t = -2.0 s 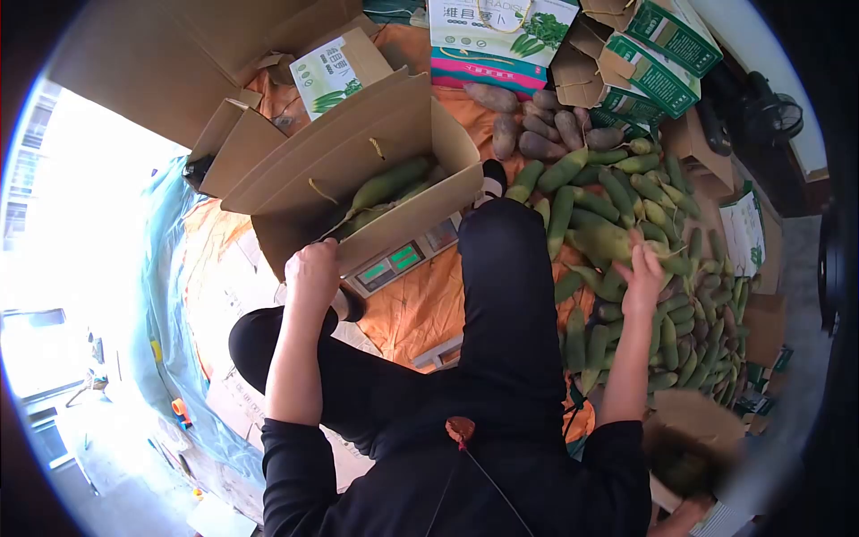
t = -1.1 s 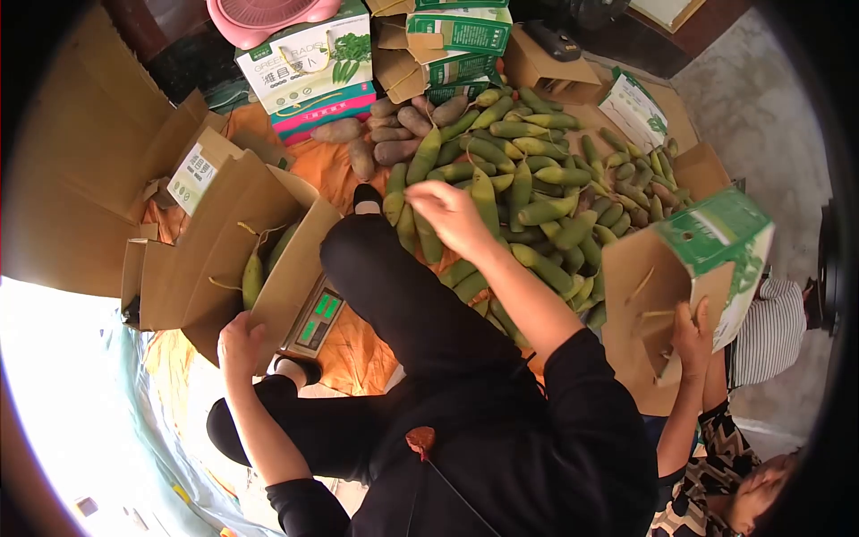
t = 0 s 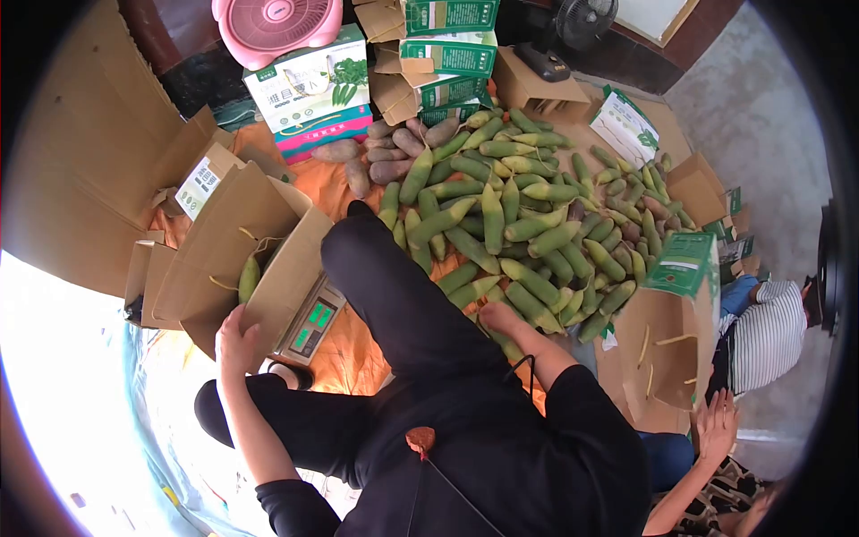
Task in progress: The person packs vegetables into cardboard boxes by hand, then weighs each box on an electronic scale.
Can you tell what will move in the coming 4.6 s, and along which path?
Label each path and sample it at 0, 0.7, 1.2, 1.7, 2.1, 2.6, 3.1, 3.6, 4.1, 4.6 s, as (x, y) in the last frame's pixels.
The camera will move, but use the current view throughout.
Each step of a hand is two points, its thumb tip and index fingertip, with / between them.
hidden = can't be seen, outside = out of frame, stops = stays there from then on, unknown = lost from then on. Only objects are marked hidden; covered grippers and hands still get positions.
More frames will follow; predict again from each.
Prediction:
empty green-and-white box with rope handles: (671, 329) (671, 329) (671, 329) (671, 329) (671, 329) (671, 329) outside outside (522, 121) (507, 163)
left hand: (253, 331)/(241, 306) (255, 325)/(246, 300) (257, 325)/(247, 302) (259, 322)/(249, 300) (259, 321)/(247, 301) (259, 304)/(247, 310) (258, 302)/(246, 310) (259, 294)/(247, 296) (354, 168)/(356, 121) (434, 198)/(434, 177)
right hand: (482, 317)/(481, 319) (484, 326)/(484, 324) (477, 317)/(478, 319) (501, 196)/(502, 190) (534, 63)/(545, 57) (537, 12)/(519, 30) (515, 0)/outside outside (584, 123)/(570, 98) (598, 198)/(576, 154)

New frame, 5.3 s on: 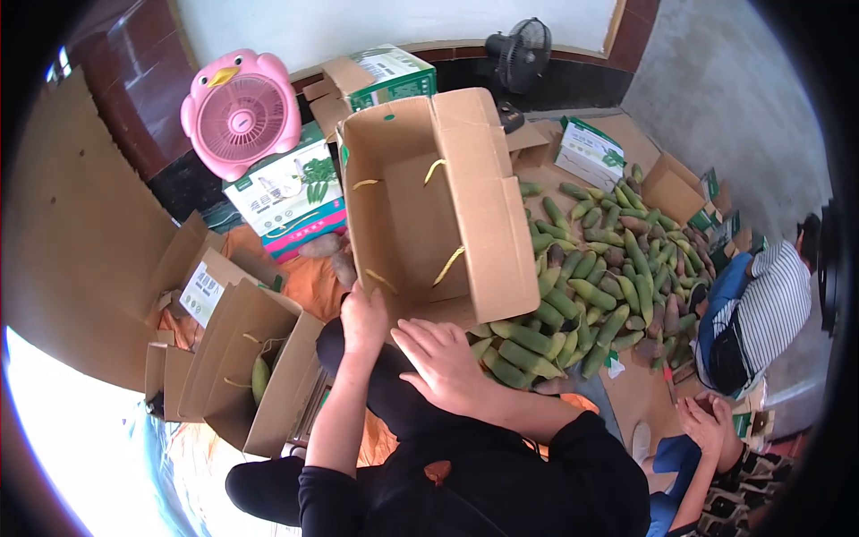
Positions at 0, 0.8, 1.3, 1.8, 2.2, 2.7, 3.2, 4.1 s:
empty green-and-white box with rope handles: (432, 208) (323, 144) (130, 181) (141, 275) (192, 289) (212, 281) stops
left hand: (376, 291)/(369, 282) (363, 267)/(337, 248) (203, 306)/(158, 283) (264, 391)/(252, 376) (280, 393)/(263, 373) (283, 401)/(261, 378) (276, 405)/(261, 384) (269, 406)/(251, 388)
right hand: (407, 377)/(399, 332) (397, 286)/(390, 266) (211, 241)/(204, 229) (149, 264)/(153, 265) (183, 262)/(189, 255) (242, 240)/(245, 239) (448, 329)/(448, 332) (468, 380)/(468, 378)

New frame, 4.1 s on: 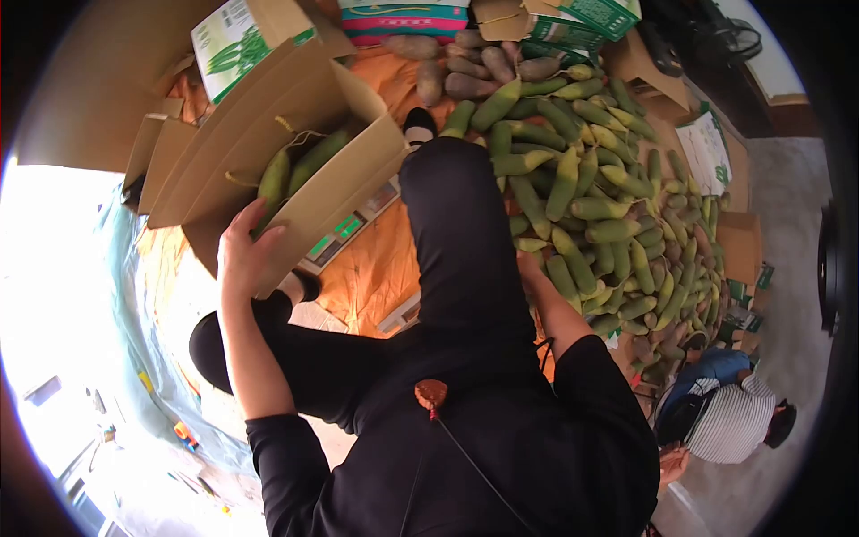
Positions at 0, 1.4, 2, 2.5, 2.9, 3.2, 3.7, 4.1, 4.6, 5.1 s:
long green radish: (521, 162) (533, 151) (320, 75) (309, 146) stops
left hand: (278, 232)/(261, 199) (271, 219)/(256, 196) (272, 253)/(264, 223) (266, 254)/(259, 228) (245, 227)/(234, 209) (239, 223)/(230, 207) (229, 222)/(221, 210) (223, 226)/(217, 215) (230, 221)/(225, 211) (236, 219)/(232, 210)
right hand: (500, 270)/(501, 267) (512, 153)/(519, 157) (312, 105)/(278, 32) (290, 113)/(291, 81) (397, 65)/(401, 61) (392, 65)/(394, 62) (382, 74)/(382, 69) (374, 52)/(373, 52) (545, 181)/(544, 182) (502, 235)/(503, 237)

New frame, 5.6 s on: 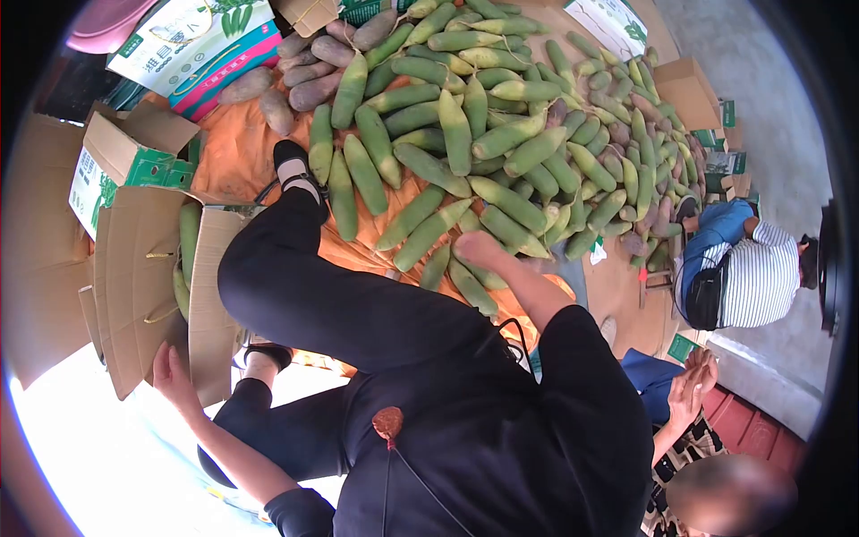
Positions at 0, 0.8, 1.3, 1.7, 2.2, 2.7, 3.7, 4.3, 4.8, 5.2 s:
open cardboard box of green radishes: (172, 289) (172, 289) (172, 289) (172, 289) (172, 289) (172, 289) (175, 309) (140, 323) (188, 494) (356, 504)
plump green radish: (483, 271) (460, 254) (433, 269) (256, 171) (169, 354) (180, 343) stops
left hand: (169, 350)/(164, 343) (166, 359)/(162, 351) (160, 363)/(154, 356) (163, 369)/(156, 361) (148, 387)/(142, 379) (147, 385)/(141, 378) (176, 382)/(189, 393) (146, 392)/(154, 394) (224, 509)/(234, 508) (389, 524)/(397, 524)
right hand: (459, 251)/(459, 251) (434, 269)/(425, 264) (456, 262)/(444, 249) (339, 160)/(314, 111) (154, 337)/(126, 321) (187, 156)/(195, 149) (189, 205)/(199, 179) (157, 210)/(168, 191) (146, 406)/(143, 389) (329, 472)/(326, 465)

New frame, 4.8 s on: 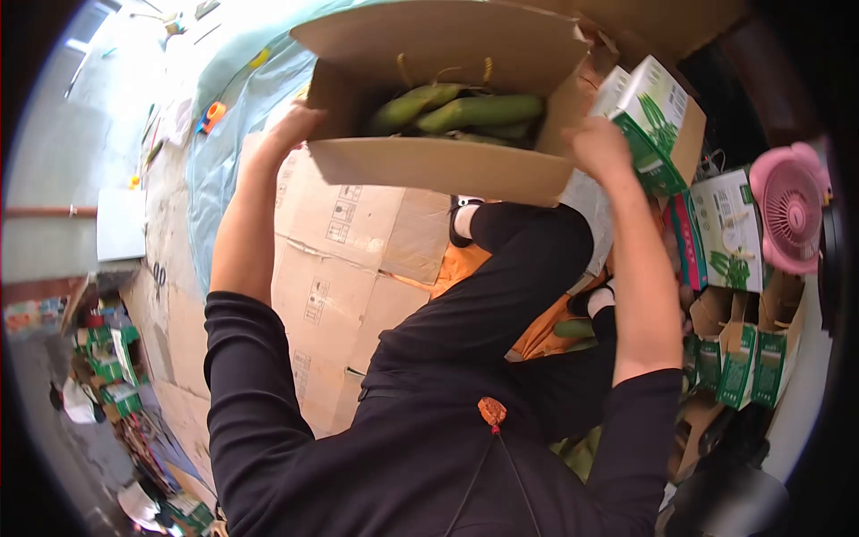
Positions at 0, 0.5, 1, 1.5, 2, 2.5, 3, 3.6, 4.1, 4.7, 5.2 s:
open cardboard box of green radishes: (446, 110) (288, 298) (341, 373) hidden hidden hidden hidden hidden hidden hidden hidden
green-and-white box with rope handles: hidden hidden (784, 353) (784, 353) (784, 353) (787, 354) (781, 386) (706, 471) (674, 468) (774, 339) (667, 246)
left hand: (328, 113)/(321, 126) (218, 301)/(214, 308) (227, 225)/(222, 219) unknown
right hand: (569, 135)/(576, 137) (365, 293)/(368, 286) (449, 217)/(448, 213) unknown

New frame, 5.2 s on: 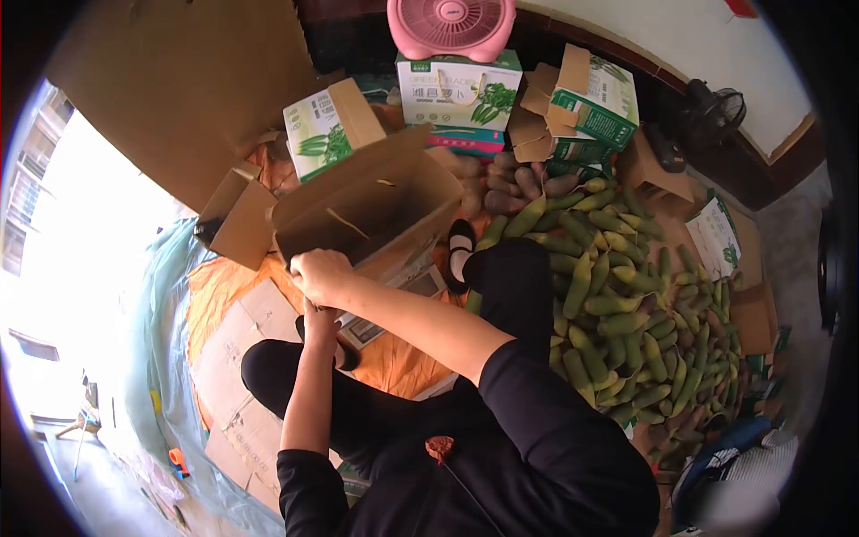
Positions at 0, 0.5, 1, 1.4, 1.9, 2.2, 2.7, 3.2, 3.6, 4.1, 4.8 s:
green-and-white box with rope handles: (373, 222) (344, 233) (375, 233) (384, 243) (378, 236) (375, 234) (362, 230) (337, 238) (365, 233) (377, 238) (377, 234)
thick green radish: hidden hidden (591, 352) (591, 352) (591, 352) (590, 350) (598, 279) (382, 196) hidden hidden hidden
left hand: (337, 299)/(318, 282) (309, 308)/(276, 285) (353, 289)/(347, 283) (352, 285)/(348, 280) (351, 286)/(348, 277) (349, 287)/(346, 280) stops
right hand: (294, 281)/(302, 274) (395, 238)/(393, 243) (397, 255)/(396, 246) (572, 286)/(572, 283) (575, 358)/(580, 350) (574, 363)/(580, 354) (600, 292)/(621, 270) (382, 191)/(394, 162) (380, 225)/(383, 220) (565, 223)/(567, 216) (586, 278)/(601, 270)

